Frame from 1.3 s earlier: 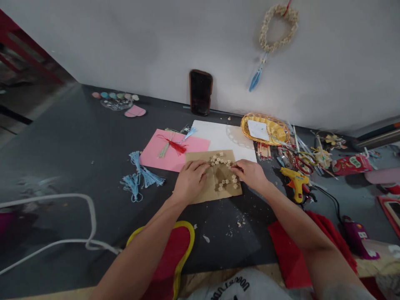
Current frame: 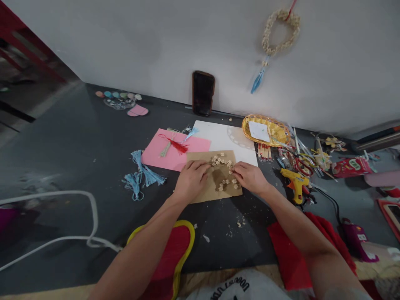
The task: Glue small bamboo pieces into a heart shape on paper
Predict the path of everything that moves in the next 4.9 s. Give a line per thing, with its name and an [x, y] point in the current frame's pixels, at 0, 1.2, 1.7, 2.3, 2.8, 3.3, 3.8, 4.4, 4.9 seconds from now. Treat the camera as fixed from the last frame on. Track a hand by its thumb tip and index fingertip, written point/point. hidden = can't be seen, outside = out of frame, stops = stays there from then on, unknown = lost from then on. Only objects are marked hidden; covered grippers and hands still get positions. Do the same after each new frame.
left hand: [206, 172]/[211, 168] [206, 172]/[211, 168] [205, 172]/[211, 168] [206, 172]/[211, 168] [206, 172]/[211, 168] [205, 172]/[211, 167] [204, 172]/[211, 167] [206, 170]/[211, 165] [202, 200]/[206, 188]
right hand: [233, 173]/[232, 174] [231, 178]/[232, 178] [230, 184]/[230, 183] [228, 182]/[230, 182] [229, 181]/[231, 183] [228, 187]/[227, 184] [219, 191]/[220, 192] [228, 184]/[224, 179] [256, 185]/[253, 182]

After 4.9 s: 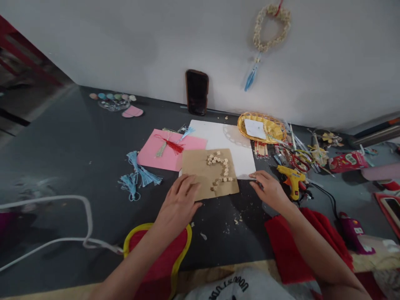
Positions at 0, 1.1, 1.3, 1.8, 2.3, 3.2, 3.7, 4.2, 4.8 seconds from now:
brown paper sheet: [209, 174] [204, 163] stops
cluster of small bamboo pieces: [221, 167] [221, 167] [221, 167] [203, 160] [206, 160] [210, 160] [211, 161] [212, 161] [214, 161]
left hand: [199, 199]/[202, 187] [194, 183]/[196, 173] [200, 187]/[197, 173] stops
right hand: [253, 182]/[249, 180] [243, 176]/[242, 178] [230, 172]/[230, 174] [215, 176]/[213, 175] [215, 177]/[212, 173] [222, 172]/[219, 170] [218, 171]/[217, 171] [220, 170]/[218, 168] [223, 171]/[220, 169]

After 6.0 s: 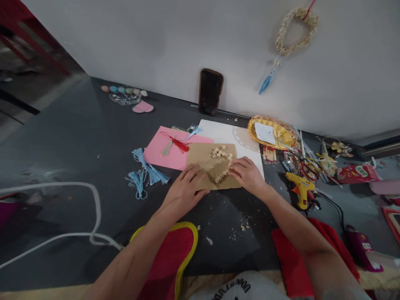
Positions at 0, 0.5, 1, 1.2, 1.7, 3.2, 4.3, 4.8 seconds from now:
left hand: [206, 188]/[206, 174] [207, 188]/[207, 174] [207, 188]/[207, 174] [207, 189]/[206, 175] [204, 184]/[208, 175] [213, 147]/[218, 149] [216, 158]/[216, 150] [191, 164]/[199, 158]
right hand: [228, 173]/[229, 171] [229, 172]/[230, 171] [230, 173]/[229, 170] [238, 163]/[235, 160] [229, 146]/[223, 145] [234, 156]/[231, 156] [245, 173]/[241, 171] [237, 173]/[233, 172]

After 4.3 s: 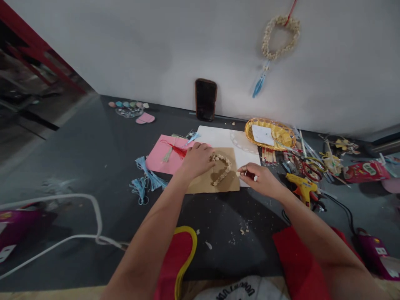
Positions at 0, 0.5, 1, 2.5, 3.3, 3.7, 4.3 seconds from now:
cluster of small bamboo pieces: [223, 167] [223, 168] [215, 167] stops
small bamboo piece: hidden hidden [208, 177] [200, 180] stops
left hand: [215, 162]/[214, 154] [188, 170]/[196, 164] [204, 205]/[208, 195] stops
right hand: [242, 176]/[238, 174] [234, 177]/[230, 175] [211, 177]/[210, 177] [209, 188]/[209, 184] [211, 187]/[213, 185] [212, 188]/[214, 185] [213, 189]/[214, 184]

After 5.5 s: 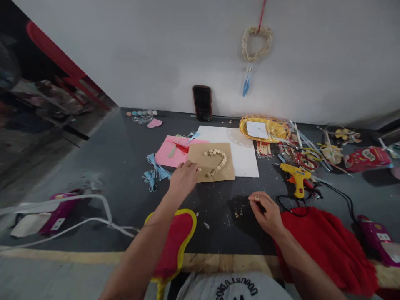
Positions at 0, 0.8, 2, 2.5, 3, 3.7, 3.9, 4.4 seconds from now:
small bamboo piece: [199, 169] [207, 173] stops
left hand: [197, 169]/[198, 171] [202, 173]/[208, 173] [203, 174]/[207, 173] [204, 173]/[207, 174] [204, 174]/[208, 174] [205, 176]/[208, 173] [204, 175]/[207, 172] [198, 214]/[203, 209]

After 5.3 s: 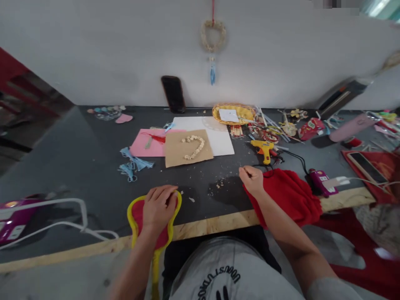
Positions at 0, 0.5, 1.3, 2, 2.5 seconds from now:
left hand: [175, 192]/[178, 189] [175, 191]/[176, 187] [173, 185]/[167, 188] [178, 172]/[179, 165] [158, 167]/[163, 159]
right hand: [240, 168]/[249, 179] [250, 173]/[255, 183] [244, 173]/[243, 170] [256, 162]/[258, 174] [283, 116]/[283, 119]

